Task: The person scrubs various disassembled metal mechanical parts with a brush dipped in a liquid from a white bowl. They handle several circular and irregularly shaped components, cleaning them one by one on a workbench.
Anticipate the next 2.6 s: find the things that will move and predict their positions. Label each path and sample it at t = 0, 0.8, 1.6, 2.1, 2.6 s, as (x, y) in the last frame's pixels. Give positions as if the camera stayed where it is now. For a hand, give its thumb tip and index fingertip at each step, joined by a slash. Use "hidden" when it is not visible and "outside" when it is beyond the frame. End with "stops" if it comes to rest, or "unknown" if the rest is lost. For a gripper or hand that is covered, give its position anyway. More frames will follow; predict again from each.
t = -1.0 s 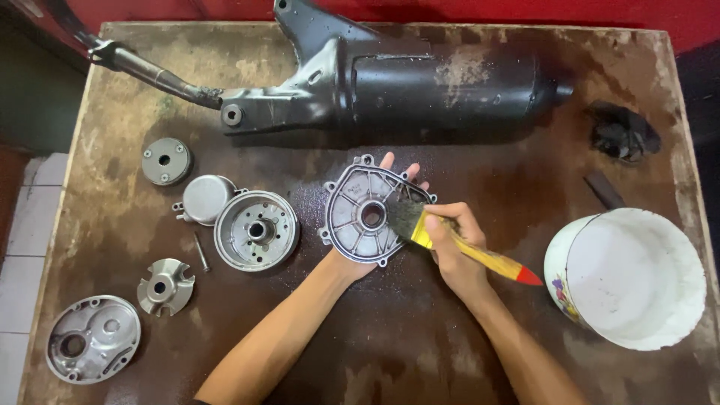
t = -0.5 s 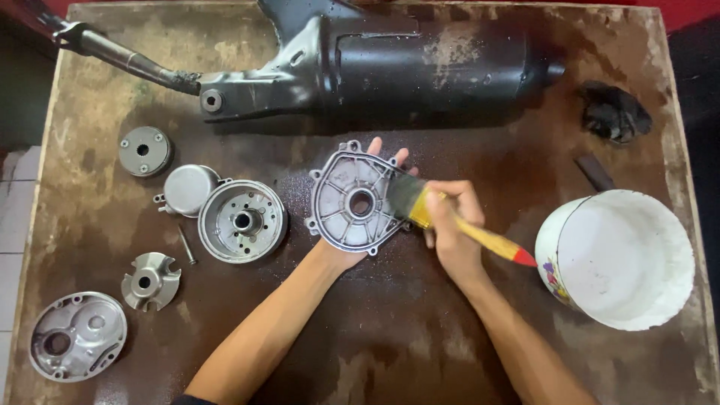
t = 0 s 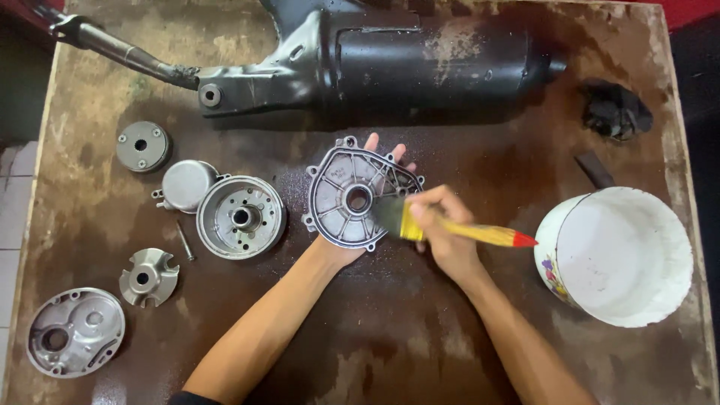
yellow paintbrush with red tip: (452, 227) (448, 235) (447, 247) (453, 239) (461, 224)
right hand: (408, 217)/(405, 212) (403, 224)/(399, 222) (411, 221)/(409, 216) (426, 206)/(424, 202) (434, 196)/(428, 191)

